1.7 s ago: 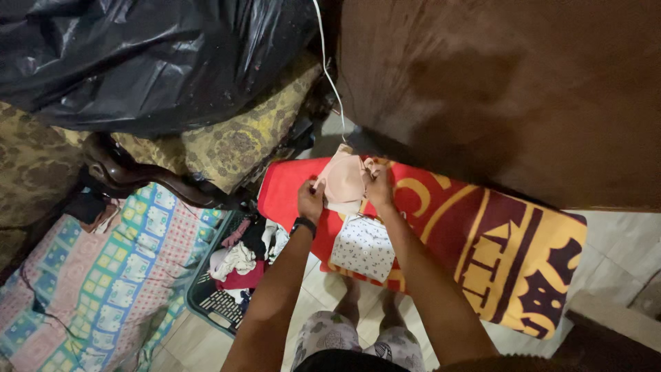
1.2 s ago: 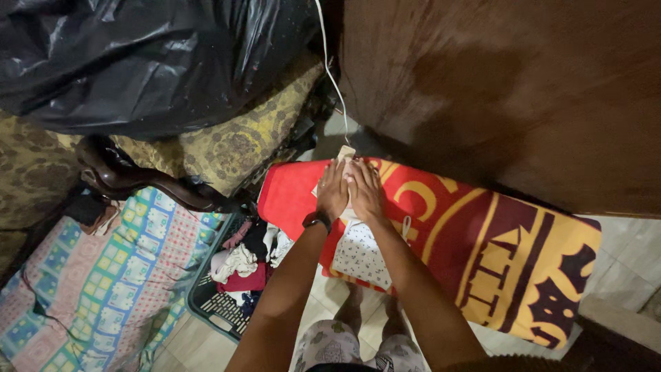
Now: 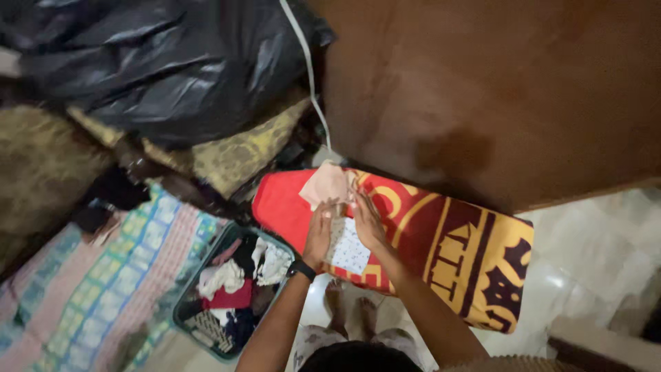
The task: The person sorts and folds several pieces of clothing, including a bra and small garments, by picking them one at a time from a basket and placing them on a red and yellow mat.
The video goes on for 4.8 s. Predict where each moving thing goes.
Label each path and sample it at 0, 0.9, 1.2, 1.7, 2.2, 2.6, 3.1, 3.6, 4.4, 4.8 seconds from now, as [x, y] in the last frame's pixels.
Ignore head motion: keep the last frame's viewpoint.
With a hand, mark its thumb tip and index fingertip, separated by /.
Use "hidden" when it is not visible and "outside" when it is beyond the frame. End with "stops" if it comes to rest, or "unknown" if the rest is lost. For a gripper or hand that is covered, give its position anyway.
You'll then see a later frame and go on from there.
pale lilac bra: [210, 278] [210, 278] [210, 278] [210, 278] [210, 278] [210, 278] [210, 278] [212, 281] [236, 325] [253, 344]
left hand: [327, 214]/[331, 203] [263, 331]/[267, 315] outside/[241, 352] outside outside [254, 366]/[257, 356] [259, 322]/[258, 317] [232, 297]/[220, 295] [230, 341]/[234, 332] [255, 367]/[256, 354]
right hand: [355, 205]/[357, 189] [318, 262]/[310, 253] [293, 278]/[283, 272] [260, 307]/[253, 299] [268, 319]/[267, 310] [277, 310]/[277, 301] [258, 304]/[256, 298] [215, 299]/[205, 291] [248, 345]/[240, 342] [242, 335]/[237, 325]

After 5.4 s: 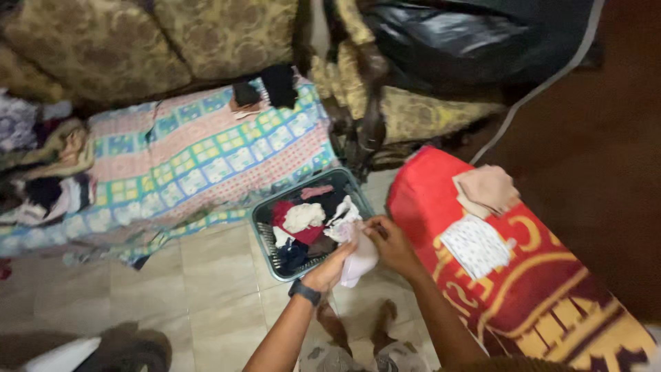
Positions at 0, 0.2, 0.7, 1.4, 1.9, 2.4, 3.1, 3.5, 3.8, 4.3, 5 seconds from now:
pale lilac bra: [356, 256] [386, 262] [498, 291] outside outside outside [653, 351] [659, 335] [633, 326] [591, 300] [552, 321]
left hand: [354, 239]/[365, 231] [387, 241]/[397, 233] [445, 246]/[454, 253] [596, 354]/[593, 332] [574, 359]/[608, 332] [564, 315]/[584, 317] [571, 301]/[579, 301] [589, 297]/[603, 283] [582, 278]/[582, 267] [556, 260]/[575, 246] [509, 313]/[505, 275]
right hand: [365, 231]/[366, 226] [397, 237]/[397, 232] [547, 279]/[544, 274] outside outside outside [639, 342]/[654, 342] [581, 337]/[594, 333] [615, 318]/outside [557, 334]/[537, 320] [553, 318]/[526, 298]

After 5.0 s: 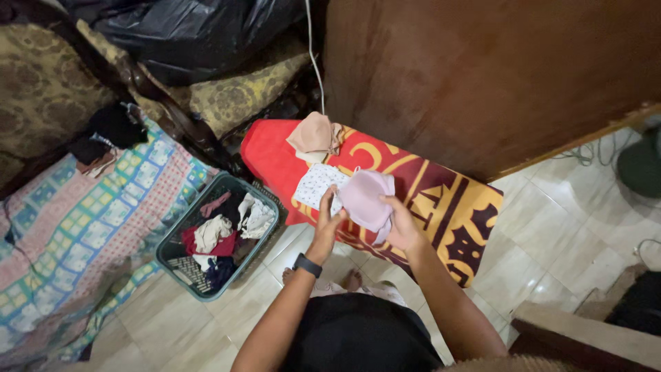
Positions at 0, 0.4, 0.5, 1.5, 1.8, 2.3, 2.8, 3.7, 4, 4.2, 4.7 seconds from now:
pale lilac bra: [367, 198] [337, 172] [327, 163] [320, 133] [323, 139] [322, 134] [314, 127] [320, 145] stops
left hand: [344, 210]/[334, 184] [310, 166]/[322, 163] [297, 152]/[317, 149] [305, 129]/[299, 121] [315, 129]/[318, 123] [307, 125]/[308, 121] [258, 165]/[258, 161] [190, 275]/[194, 267] [189, 296]/[195, 290] [197, 301]/[201, 296] [232, 282]/[232, 279]
right hand: [383, 196]/[367, 192] [359, 161]/[350, 158] [348, 154]/[343, 152] [329, 123]/[329, 111] [325, 128]/[326, 120] [326, 124]/[327, 113] [314, 120]/[317, 110] [230, 207]/[228, 205] [228, 227]/[227, 226] [225, 237]/[226, 236] [231, 255]/[235, 253]

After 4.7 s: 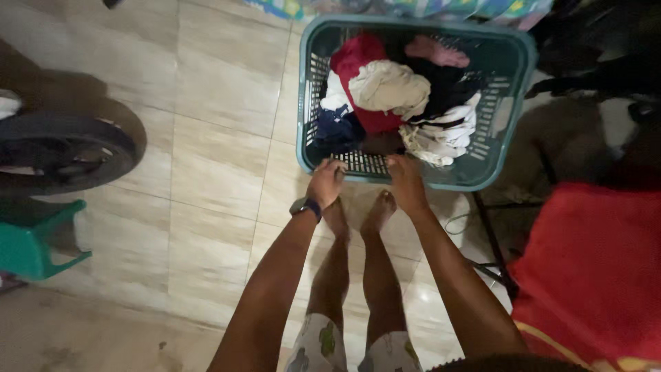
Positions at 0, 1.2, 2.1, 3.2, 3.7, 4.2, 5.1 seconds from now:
navy blue bra: [339, 128] [387, 182] outside outside outside outside outside
left hand: [340, 173]/[344, 168] [374, 205]/[377, 202] outside unknown
right hand: [392, 162]/[390, 159] [409, 209]/[439, 165] unknown

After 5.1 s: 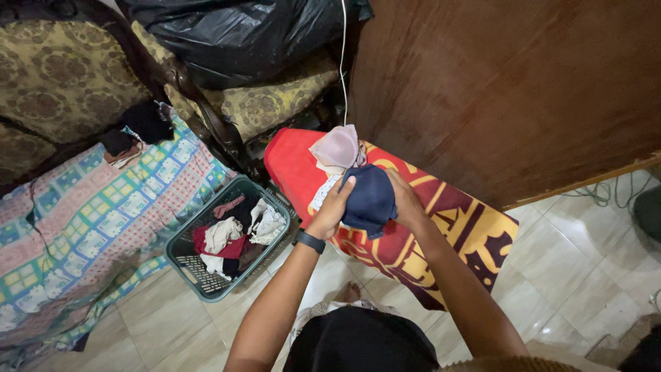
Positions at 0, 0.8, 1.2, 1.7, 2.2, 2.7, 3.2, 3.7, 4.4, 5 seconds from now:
beige bra: [328, 166] [328, 166] [328, 166] [328, 166] [328, 166] [328, 166] [346, 124] [322, 116] [262, 154] [174, 212]
pale lilac bra: [338, 148] [338, 148] [338, 148] [338, 148] [338, 148] [338, 148] [352, 138] [333, 146] [293, 203] [184, 283]
navy blue bra: [368, 197] [348, 180] [344, 157] [345, 143] [344, 142] [344, 148] [343, 147] [326, 145] [284, 181] [203, 239]
left hand: [351, 179]/[361, 175] [328, 174]/[337, 170] [333, 149]/[336, 145] [335, 138]/[332, 144] [353, 143]/[342, 127] [349, 147]/[336, 130] [342, 141]/[329, 125] [326, 136]/[307, 116] [270, 178]/[253, 162] [177, 250]/[152, 231]
right hand: [373, 200]/[375, 173] [357, 181]/[350, 173] [354, 147]/[348, 142] [354, 126]/[360, 125] [351, 135]/[354, 131] [350, 135]/[351, 145] [354, 133]/[348, 145] [345, 139]/[329, 145] [301, 166]/[283, 181] [224, 214]/[212, 227]

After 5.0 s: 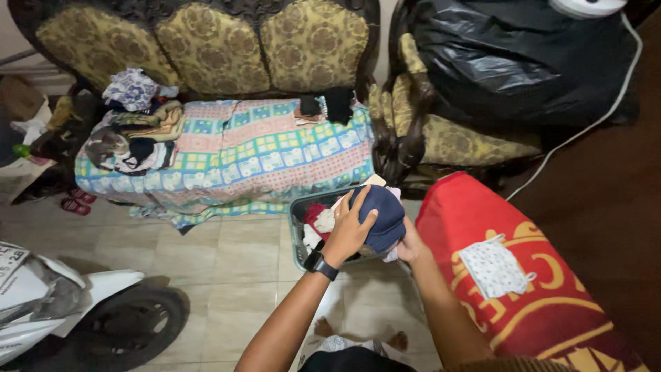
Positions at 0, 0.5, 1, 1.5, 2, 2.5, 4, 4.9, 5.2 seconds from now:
beige bra: [374, 181] [327, 174] [312, 154] [313, 138] [299, 117] [286, 110] [295, 142] [298, 147] [298, 147]
pale lilac bra: [391, 249] [335, 234] [323, 152] hidden hidden hidden hidden [322, 154] [322, 154]
navy blue bra: [380, 217] [337, 211] [330, 187] [332, 168] [316, 147] [306, 132] [297, 127] [304, 128] [301, 122]
left hand: [376, 214]/[367, 187] [322, 205]/[320, 181] [318, 183]/[308, 161] [319, 159]/[307, 142] [303, 141]/[292, 122] [298, 127]/[283, 113] [299, 131]/[279, 129] [298, 124]/[280, 128] [295, 123]/[283, 129]
right hand: [397, 208]/[378, 211] [357, 199]/[339, 203] [348, 178]/[337, 177] [349, 160]/[339, 166] [333, 140]/[322, 149] [316, 125]/[310, 130] [302, 117]/[313, 113] [334, 142]/[335, 147] [310, 111]/[314, 119]

